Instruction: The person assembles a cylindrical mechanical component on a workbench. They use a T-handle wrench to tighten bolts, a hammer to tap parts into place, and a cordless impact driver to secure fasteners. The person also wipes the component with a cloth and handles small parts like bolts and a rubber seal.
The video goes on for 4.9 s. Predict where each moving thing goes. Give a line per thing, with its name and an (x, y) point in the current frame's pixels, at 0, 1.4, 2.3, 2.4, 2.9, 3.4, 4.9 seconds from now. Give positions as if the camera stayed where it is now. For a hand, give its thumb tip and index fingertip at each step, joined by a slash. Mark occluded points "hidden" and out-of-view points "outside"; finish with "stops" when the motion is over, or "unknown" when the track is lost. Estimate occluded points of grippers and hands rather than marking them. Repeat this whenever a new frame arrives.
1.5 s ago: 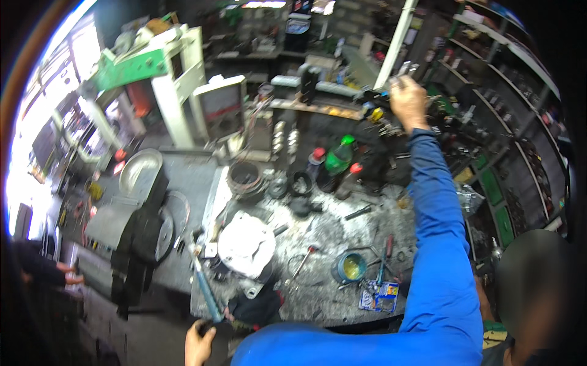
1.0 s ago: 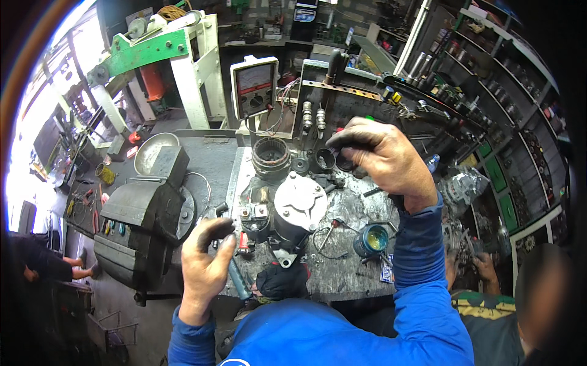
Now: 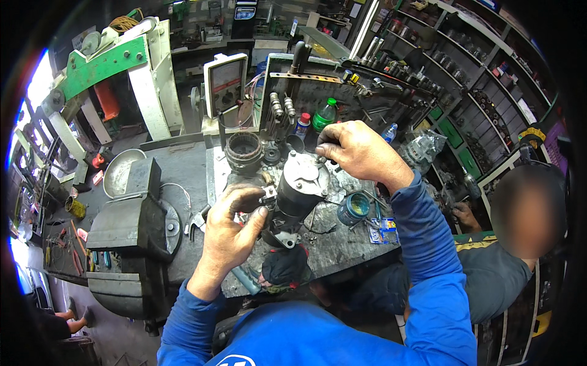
claw hammer with blue handle: (233, 269) (220, 246) (286, 287) (320, 281) (370, 128) (393, 138) (337, 262)
steel driver bit: (321, 160) (318, 149) hidden hidden hidden (323, 148) (319, 155)
left hand: (263, 211)/(260, 194) (314, 160)/(305, 155) (324, 160)/(319, 154) (323, 161)/(317, 155) (320, 162)/(317, 155) (322, 161)/(317, 155) (242, 208)/(233, 196)
right hand: (319, 152)/(325, 146) (223, 270)/(219, 261) (281, 303)/(280, 286) (314, 297)/(316, 278) (361, 141)/(382, 146) (385, 156)/(394, 154) (332, 267)/(338, 266)

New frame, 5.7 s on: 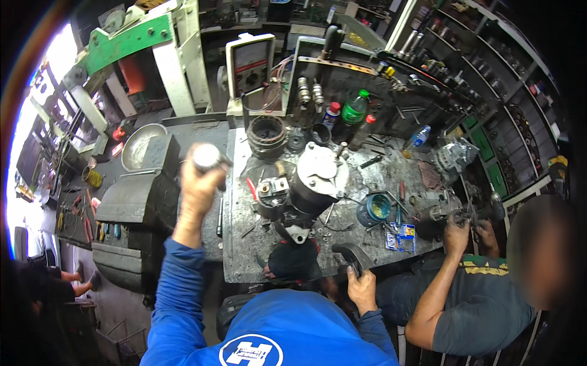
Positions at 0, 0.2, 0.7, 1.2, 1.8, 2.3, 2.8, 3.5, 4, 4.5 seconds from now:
claw hammer with blue handle: (355, 264) (363, 258) (369, 265) (371, 258) (487, 52) hidden (551, 105) (415, 96) (413, 89) (403, 94)
red impact driver: (207, 161) (248, 87) (372, 88) (361, 106) (375, 91) (376, 89) (376, 89) (357, 95) (344, 93) (337, 102)
left hand: (227, 168)/(221, 151) (269, 58)/(269, 55) (422, 88)/(404, 77) (410, 100)/(393, 86) (404, 95)/(389, 81) (398, 102)/(393, 86) (397, 115)/(393, 104) (334, 159)/(334, 154) (318, 176)/(322, 165) (314, 178)/(321, 160)
right hand: (350, 267)/(354, 263) (357, 264)/(361, 259) (364, 270)/(366, 266) (367, 261)/(370, 258) (484, 19)/(478, 56) (442, 24)/(444, 18) unknown

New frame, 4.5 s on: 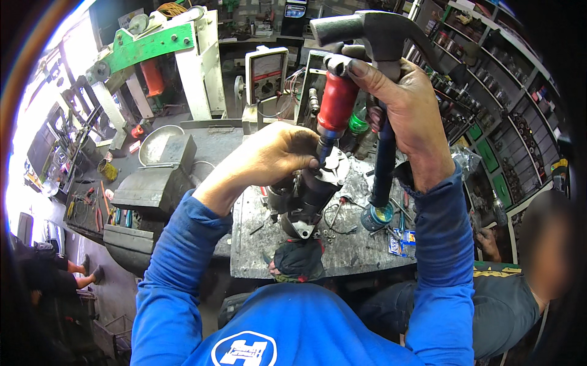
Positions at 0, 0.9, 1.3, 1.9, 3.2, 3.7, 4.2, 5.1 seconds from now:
claw hammer with blue handle: (387, 91) (382, 67) (380, 67) (377, 65) (380, 67) (389, 60) (397, 41) (514, 79)
red impact driver: (337, 102) (342, 109) (351, 99) (345, 91) (338, 113) (352, 99) stops
steel driver bit: hidden (291, 169) hidden hidden (307, 173) hidden hidden (311, 164)
left hand: (319, 170)/(325, 156) (327, 143)/(337, 93) (376, 113)/(370, 97) (369, 101)/(363, 85) (314, 162)/(335, 117) (368, 99)/(358, 93) (368, 108)/(355, 90) (376, 117)/(366, 107)
right hand: (349, 62)/(347, 66) (336, 87)/(350, 71) (342, 86)/(358, 64) (340, 97)/(358, 74) (343, 93)/(354, 75) (360, 87)/(387, 82) (411, 65)/(402, 53) (430, 63)/(408, 31)

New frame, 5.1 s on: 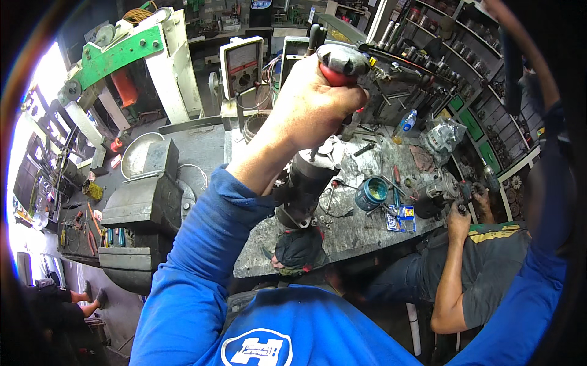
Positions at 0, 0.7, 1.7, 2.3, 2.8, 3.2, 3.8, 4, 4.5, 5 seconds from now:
claw hammer with blue handle: (509, 55) (481, 99) (237, 215) (256, 238) stops
red impact driver: (337, 81) (339, 93) (212, 204) stops
steel driver bit: (314, 153) hidden hidden hidden hidden hidden (206, 229) stops
black starter motor with silver end cap: (307, 183) (307, 183) (307, 183) (307, 183) (351, 163) (340, 157) (281, 196) (285, 192) (291, 185) (256, 185)
left hand: (368, 97)/(356, 87) (349, 121)/(337, 101) (218, 216)/(206, 210) (265, 187)/(259, 167) (274, 167)/(269, 155) (282, 170)/(269, 155) (303, 166)/(289, 156) (313, 159)/(295, 149) (315, 163)/(299, 148) (293, 175)/(281, 155)
right hand: (422, 38)/(396, 7) (448, 93)/(453, 95) (240, 217)/(241, 200) (298, 249)/(296, 242) (327, 224)/(328, 219) (323, 222)/(324, 216) (362, 159)/(367, 155) (320, 143)/(316, 137) (315, 146)/(311, 142) (289, 165)/(287, 149)

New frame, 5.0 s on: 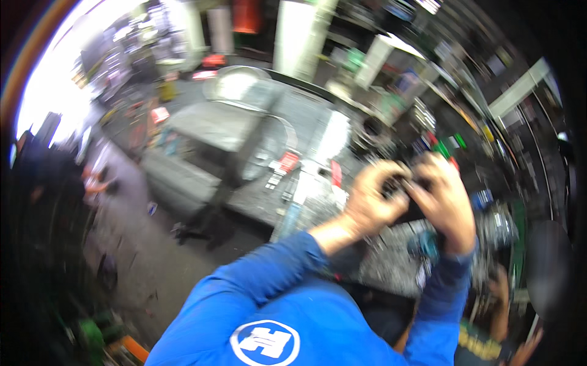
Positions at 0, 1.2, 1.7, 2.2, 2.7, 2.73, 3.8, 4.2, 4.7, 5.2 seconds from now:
small metal nut: hidden hidden hidden hidden hidden hidden (452, 213) (407, 186) stops
left hand: (401, 196)/(403, 173) (390, 191)/(395, 170) (391, 188)/(396, 174) (389, 186)/(384, 173) (394, 186)/(395, 174) (396, 185)/(396, 174) (400, 196)/(405, 172) (407, 196)/(399, 162) (405, 197)/(394, 159) (406, 198)/(390, 157)
right hand: (408, 187)/(415, 173) (380, 253)/(386, 248) (375, 257)/(380, 252) (442, 203)/(446, 197) (408, 151)/(404, 139) (420, 144)/(418, 132) (444, 223)/(450, 214) (415, 195)/(416, 181) (409, 193)/(415, 183) (408, 191)/(413, 178)

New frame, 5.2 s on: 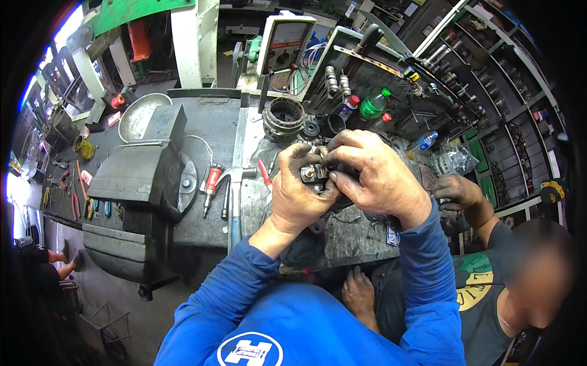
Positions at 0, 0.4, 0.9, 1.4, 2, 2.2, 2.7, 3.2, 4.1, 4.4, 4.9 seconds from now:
black starter motor with silver end cap: (327, 179) (327, 179) (326, 179) (322, 183) (285, 183) (317, 160) (311, 173) (293, 167) (325, 182) stops
left hand: (336, 179)/(302, 143) (335, 178)/(303, 144) (336, 180)/(304, 145) (331, 178)/(302, 145) (306, 180)/(269, 142) (305, 181)/(265, 142) (268, 173)/(247, 144) (244, 172)/(229, 147) (302, 183)/(287, 161) (304, 183)/(292, 157) (313, 202)/(290, 179)
right hand: (331, 175)/(333, 159) (329, 176)/(335, 160) (331, 180)/(337, 163) (326, 179)/(335, 165) (304, 180)/(308, 165) (301, 172)/(306, 163) (270, 153)/(273, 144) (279, 163)/(281, 139) (361, 208)/(363, 203) (345, 161)/(345, 156) (314, 118)/(322, 113)

